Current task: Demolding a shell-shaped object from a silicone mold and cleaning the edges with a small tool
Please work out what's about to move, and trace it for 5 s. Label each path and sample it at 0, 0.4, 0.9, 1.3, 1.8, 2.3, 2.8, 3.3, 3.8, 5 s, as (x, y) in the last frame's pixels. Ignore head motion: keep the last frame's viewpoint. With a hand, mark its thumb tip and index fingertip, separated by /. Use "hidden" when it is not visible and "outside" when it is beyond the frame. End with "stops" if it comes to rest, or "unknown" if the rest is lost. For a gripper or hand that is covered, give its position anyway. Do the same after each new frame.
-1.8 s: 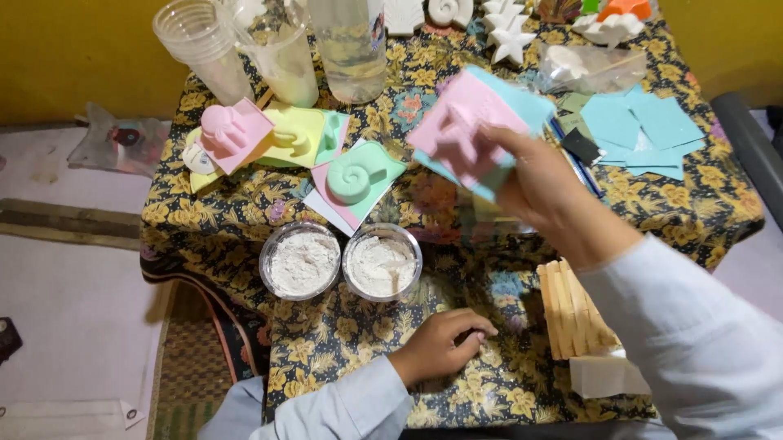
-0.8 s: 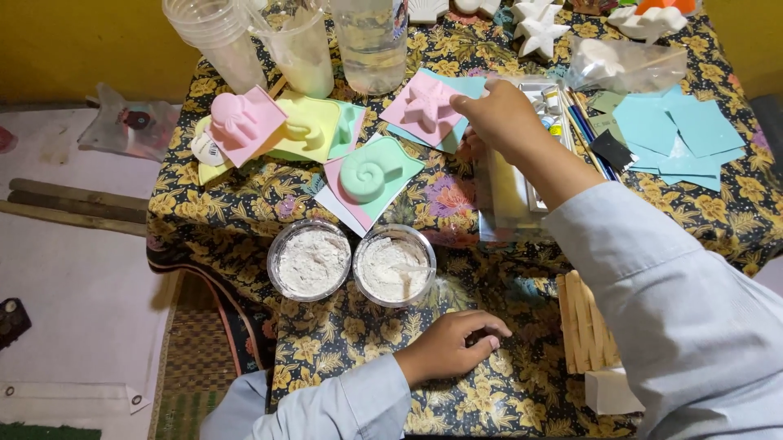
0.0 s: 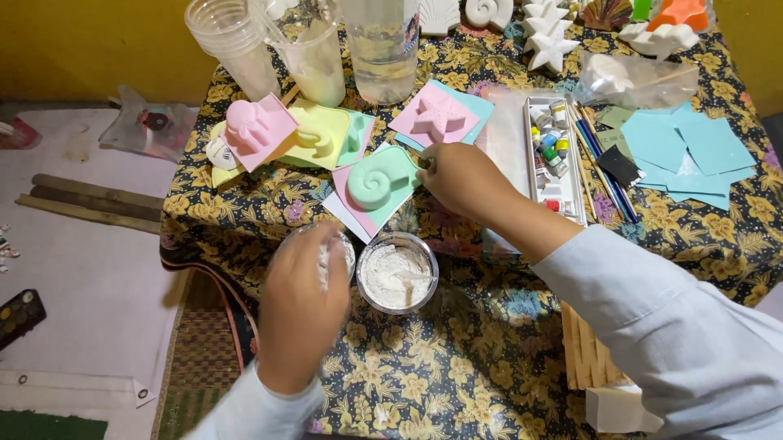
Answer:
green and pink silicone shell mold: (378, 186) (379, 186) (391, 174) (479, 154) (508, 350) (476, 295) (470, 335) (500, 323) (496, 320) (493, 312)
white paper card: (341, 214) (341, 214) (359, 210) (432, 261) (526, 328) (503, 325) (511, 319) (620, 294) (768, 146) (707, 169)
white plaster shell: hidden hidden hidden hidden hidden hidden hidden (497, 322) (495, 318) (490, 306)
left hand: (339, 250)/(336, 229) (349, 218)/(346, 213) (338, 209)/(336, 197) (440, 402)/(458, 407) (478, 320)/(534, 327) (465, 294)/(495, 305) (469, 297)/(494, 302) (477, 309)/(496, 294) (468, 310)/(489, 291) (462, 290)/(482, 279)
right hand: (423, 175)/(431, 182) (418, 172)/(425, 165) (417, 145)/(417, 153) (514, 138)/(509, 140) (544, 381)/(533, 342) (488, 379)/(498, 344) (516, 372)/(509, 358) (680, 324)/(683, 314) outside (522, 318)/(508, 316)

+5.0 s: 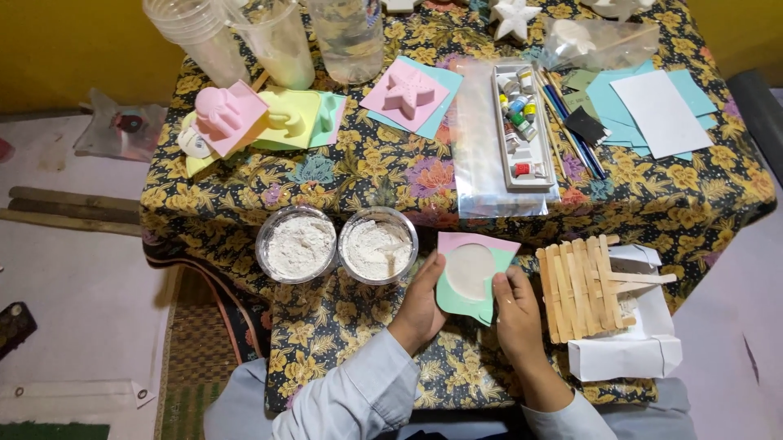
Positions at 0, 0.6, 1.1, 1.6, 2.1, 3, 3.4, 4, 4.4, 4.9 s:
green and pink silicone shell mold: (472, 276) (466, 276) (467, 275) (472, 294) (473, 296) (469, 302) (471, 291) (457, 300) (464, 296) (465, 277)
white plaster shell: (469, 270) (465, 269) (466, 269) (471, 291) (472, 293) (470, 300) (472, 290) (460, 299) (468, 295) (470, 277)
left hand: (439, 257)/(461, 246) (473, 273)/(457, 256) (475, 274)/(459, 259) (456, 260)/(465, 270) (454, 257)/(471, 273) (454, 265)/(467, 274) (445, 267)/(446, 277) (441, 271)/(438, 276) (447, 265)/(444, 277) (436, 258)/(440, 279)
right hand: (500, 279)/(487, 279) (496, 271)/(482, 287) (500, 269)/(485, 285) (505, 268)/(493, 284) (507, 266)/(495, 283) (504, 274)/(497, 281) (511, 267)/(499, 276) (492, 275)/(485, 281) (502, 272)/(493, 279) (512, 270)/(503, 274)

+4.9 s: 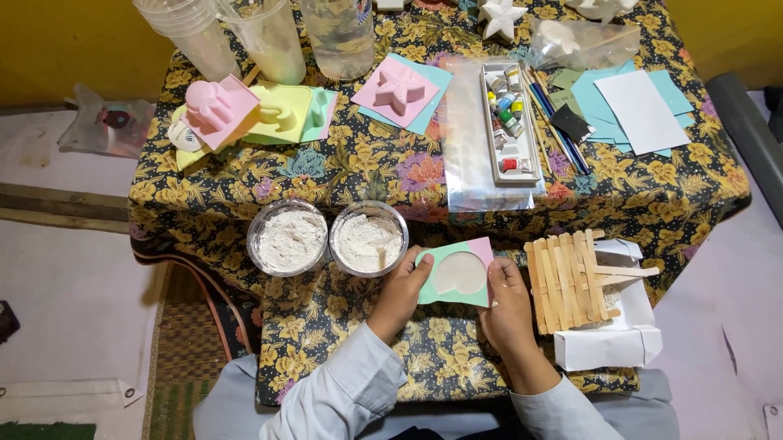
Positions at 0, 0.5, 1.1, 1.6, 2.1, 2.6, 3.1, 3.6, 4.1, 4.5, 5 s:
left hand: (427, 253)/(430, 275) (422, 252)/(435, 263) (432, 253)/(433, 274) (435, 253)/(438, 267) (427, 250)/(437, 258) (433, 251)/(439, 271) (434, 252)/(437, 279) (432, 252)/(437, 280) (440, 253)/(442, 279) (444, 243)/(445, 266) (438, 247)/(438, 267)
right hand: (501, 267)/(492, 270) (503, 265)/(493, 271) (512, 268)/(500, 271) (520, 266)/(499, 251) (507, 269)/(488, 258) (503, 269)/(487, 277) (501, 268)/(484, 286) (501, 270)/(485, 284) (491, 252)/(477, 262) (485, 240)/(470, 247) (482, 241)/(470, 239)

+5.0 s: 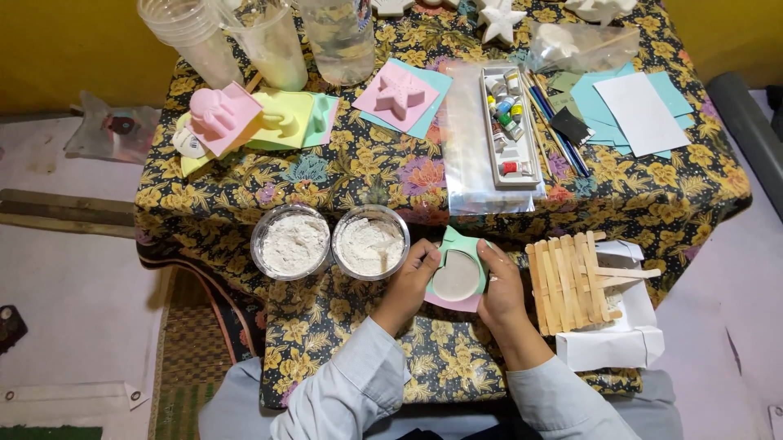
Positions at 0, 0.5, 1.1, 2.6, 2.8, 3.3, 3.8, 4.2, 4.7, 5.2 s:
green and pink silicone shell mold: (456, 269) (455, 274) (453, 275) (448, 269) (447, 266) (447, 272) (454, 265) (443, 266) stops
white plaster shell: (456, 275) (455, 277) (453, 278) (455, 281) (453, 285) (462, 275) (473, 268) (461, 267) (463, 261) (472, 260)
left hand: (438, 249)/(439, 268) (436, 248)/(437, 266) (429, 249)/(434, 267) (429, 249)/(433, 267) (426, 249)/(431, 263) (427, 250)/(435, 262) (429, 255)/(435, 267) (415, 250)/(425, 259) (417, 251)/(428, 264) (421, 250)/(428, 268)
right hand: (482, 242)/(470, 240) (481, 241)/(472, 243) (484, 240)/(474, 247) (480, 242)/(468, 246) (479, 243)/(467, 245) (483, 241)/(472, 243) (490, 250)/(477, 245) (515, 261)/(481, 235) (475, 261)/(474, 256) (485, 258)/(482, 256)

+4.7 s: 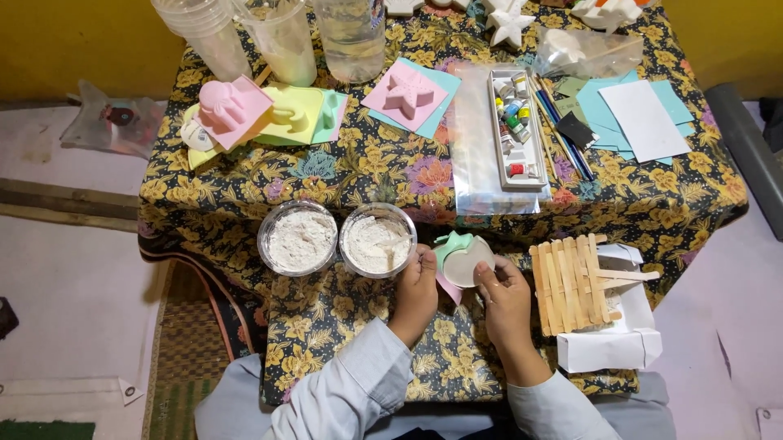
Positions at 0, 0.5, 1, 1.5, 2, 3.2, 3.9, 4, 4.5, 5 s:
white plaster shell: (469, 263) (478, 262) (470, 266) (463, 260) (460, 269) (475, 267) (473, 331) (469, 331) (460, 319) (461, 319)
left hand: (426, 251)/(436, 265) (430, 250)/(436, 268) (428, 253)/(432, 272) (426, 254)/(433, 267) (429, 253)/(437, 260) (431, 248)/(438, 246) (448, 266)/(440, 249) stops
right hand: (481, 262)/(480, 258) (491, 260)/(487, 258) (505, 256)/(477, 246) (467, 262)/(482, 244) (467, 268)/(477, 252) (484, 264)/(486, 246) (482, 340)/(485, 328) (472, 346)/(470, 334) (457, 341)/(453, 319) (466, 337)/(475, 305)

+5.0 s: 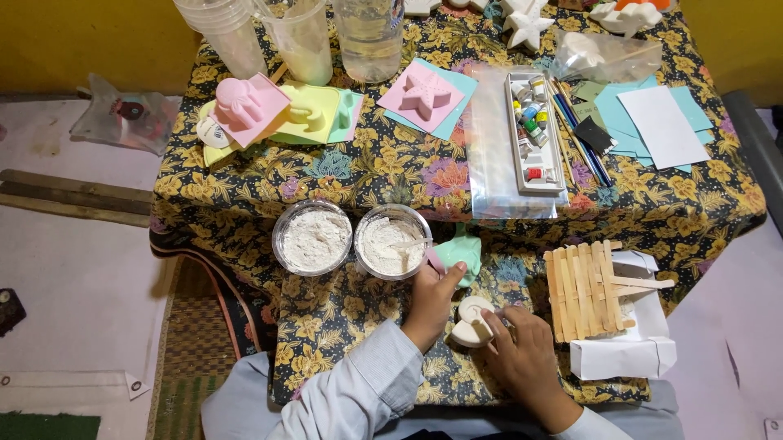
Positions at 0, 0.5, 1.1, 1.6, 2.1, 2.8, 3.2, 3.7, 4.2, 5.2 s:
green and pink silicone shell mold: (458, 257) (460, 260) (461, 261) (459, 260) (459, 260) (465, 264) (481, 281) (492, 286) (498, 285) (516, 282)
white plaster shell: (473, 321) (487, 310) (476, 314) (471, 320) (468, 322) (478, 320) (484, 326) stops
left hand: (459, 268)/(452, 253) (470, 276)/(454, 251) (466, 275)/(450, 250) (464, 275)/(446, 250) (465, 273)/(449, 252) (467, 282)/(449, 253) (461, 291)/(461, 258) (468, 289)/(466, 276) (487, 294)/(467, 262) (486, 283)/(494, 280)
right hand: (477, 339)/(488, 308) (490, 327)/(494, 308) (480, 331)/(473, 300) (481, 331)/(465, 300) (474, 351)/(466, 304) (494, 308)/(497, 292) (511, 293)/(505, 259) (507, 294)/(530, 274) (512, 290)/(521, 283) (542, 295)/(555, 273)

